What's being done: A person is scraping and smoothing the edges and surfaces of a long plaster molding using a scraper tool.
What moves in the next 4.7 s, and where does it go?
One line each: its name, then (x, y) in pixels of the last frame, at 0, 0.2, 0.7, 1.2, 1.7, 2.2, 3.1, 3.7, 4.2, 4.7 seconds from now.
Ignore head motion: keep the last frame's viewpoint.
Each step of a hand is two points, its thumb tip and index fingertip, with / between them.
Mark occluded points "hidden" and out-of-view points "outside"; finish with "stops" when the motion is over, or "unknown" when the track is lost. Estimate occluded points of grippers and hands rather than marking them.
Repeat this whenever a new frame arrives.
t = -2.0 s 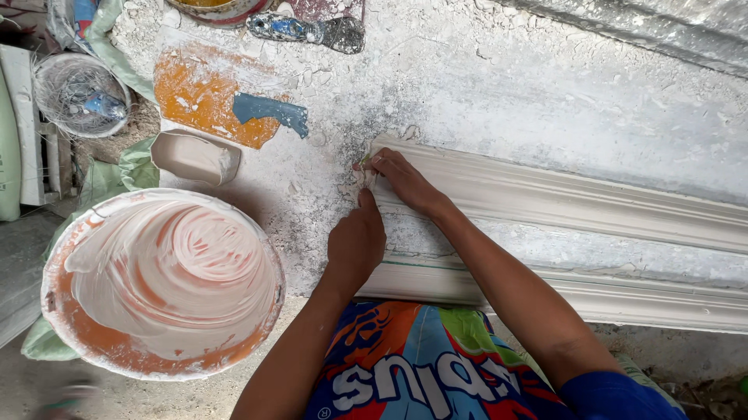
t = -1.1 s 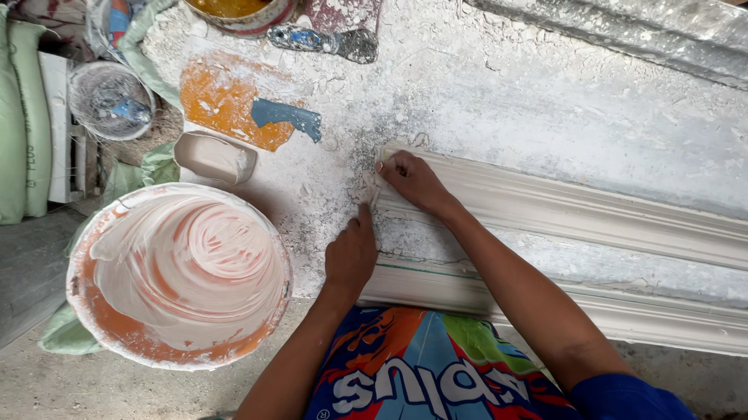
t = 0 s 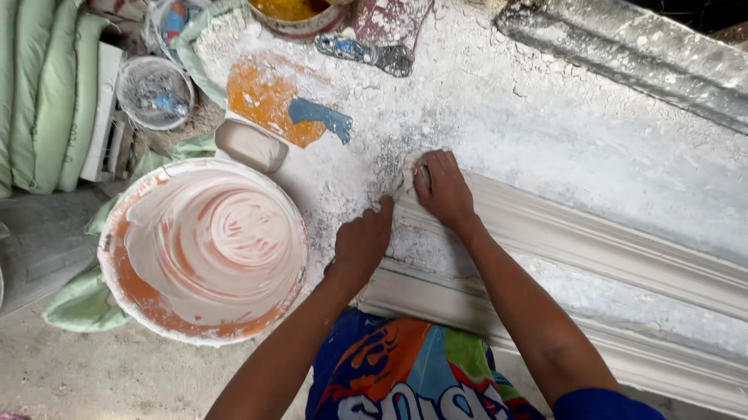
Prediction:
purple-handled metal scraper: (368, 228) (370, 224) (386, 211) (376, 212) (382, 212) (384, 211) (371, 216) (383, 209) (375, 218) (389, 204)
left hand: (374, 234)/(382, 201) (381, 226)/(390, 199) (391, 217)/(395, 199) (382, 211)/(386, 182) (389, 212)/(394, 194) (397, 200)/(381, 180) (384, 210)/(394, 191) (395, 196)/(381, 177) (394, 208)/(396, 188) (402, 197)/(393, 177)

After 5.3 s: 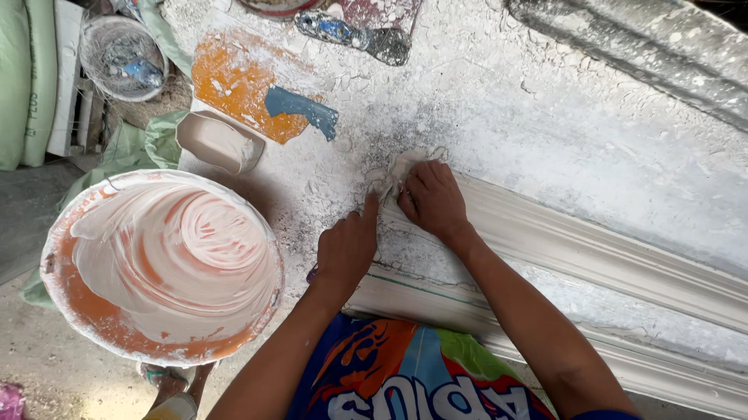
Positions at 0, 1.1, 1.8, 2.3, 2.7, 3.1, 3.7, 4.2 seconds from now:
purple-handled metal scraper: (349, 231) (378, 197) (343, 171) (385, 190) (406, 213) (550, 254) (502, 200) (467, 193)
left hand: (366, 228)/(368, 195) (388, 209)/(390, 179) (371, 172)/(378, 157) (399, 199)/(394, 183) (415, 228)/(399, 207) (523, 264)/(517, 234) (468, 198)/(468, 195) (429, 193)/(438, 184)
right hand: (402, 184)/(412, 191) (421, 190)/(431, 208) (421, 191)/(428, 207) (417, 195)/(421, 205) (495, 300)/(492, 269) (567, 282)/(556, 246) (520, 212)/(502, 189) (488, 213)/(474, 188)

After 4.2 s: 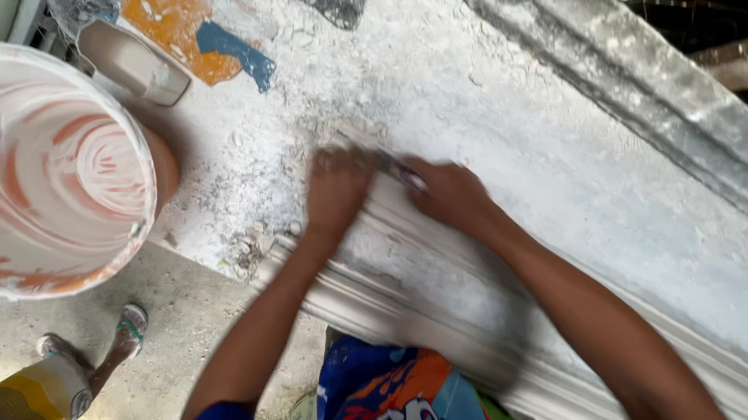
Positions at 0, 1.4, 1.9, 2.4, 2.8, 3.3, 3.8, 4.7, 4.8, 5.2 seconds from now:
purple-handled metal scraper: (395, 169) (396, 172) (434, 192) (449, 193) (525, 226) (637, 290) (666, 310) outside outside outside
left hand: (358, 165)/(368, 157) (390, 180)/(403, 180) (431, 200)/(448, 201) (445, 204)/(460, 206) (524, 237)/(528, 235) (635, 298)/(634, 296) (661, 314)/(667, 314) outside outside outside
right hand: (412, 191)/(405, 166) (541, 362)/(570, 363) (541, 362)/(563, 360) (537, 359)/(561, 357) (538, 359)/(562, 353) outside/(592, 409) outside outside outside outside

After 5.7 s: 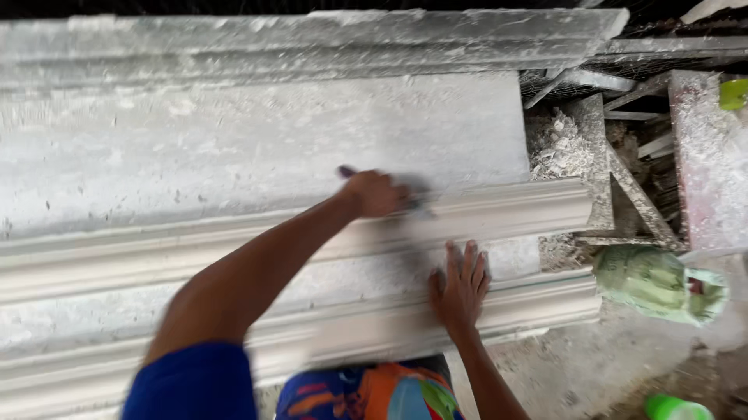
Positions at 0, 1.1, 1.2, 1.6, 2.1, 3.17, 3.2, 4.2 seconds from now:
purple-handled metal scraper: (392, 192) (388, 346) outside outside outside outside outside outside
left hand: (393, 199)/(397, 197) (403, 360)/(393, 343) outside outside outside outside outside outside
right hand: (434, 274)/(449, 245) (531, 261)/(540, 237) (533, 262)/(545, 237) (411, 285)/(406, 269) outside outside outside outside

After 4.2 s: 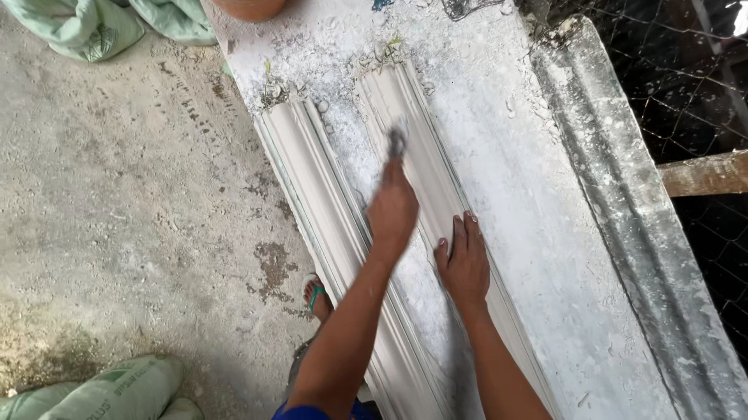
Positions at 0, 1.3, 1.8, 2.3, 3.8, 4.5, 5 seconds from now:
purple-handled metal scraper: (396, 155) (326, 96) (336, 191) (373, 118) (438, 261) (482, 360) outside
left hand: (404, 182)/(398, 156) (322, 120)/(314, 90) (319, 213)/(326, 191) (346, 111)/(368, 118) (412, 254)/(424, 267) (463, 356)/(471, 360) outside
right hand: (443, 239)/(456, 216) (444, 237)/(457, 215) (442, 244)/(457, 222) (398, 347)/(421, 350) (399, 331)/(419, 348) outside outside

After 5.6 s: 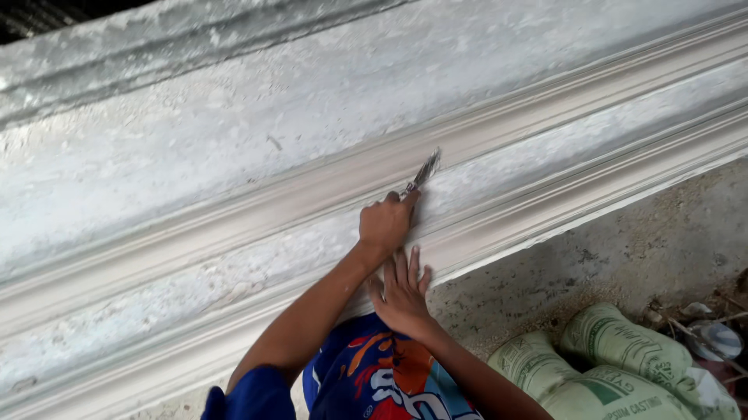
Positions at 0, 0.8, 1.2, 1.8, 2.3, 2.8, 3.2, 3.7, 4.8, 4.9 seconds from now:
purple-handled metal scraper: (416, 183) (534, 138) (617, 110) (672, 93) (745, 66) outside outside outside (636, 313) (612, 335)
left hand: (409, 209)/(419, 195) (526, 162)/(527, 153) (613, 131)/(613, 122) (667, 113)/(669, 107) (737, 88)/(741, 78) outside outside outside (649, 308)/(628, 319) (626, 330)/(619, 337)
right hand: (372, 279)/(382, 248) (668, 150)/(678, 126) (680, 147)/(681, 129) (747, 128)/outside outside outside outside outside outside outside

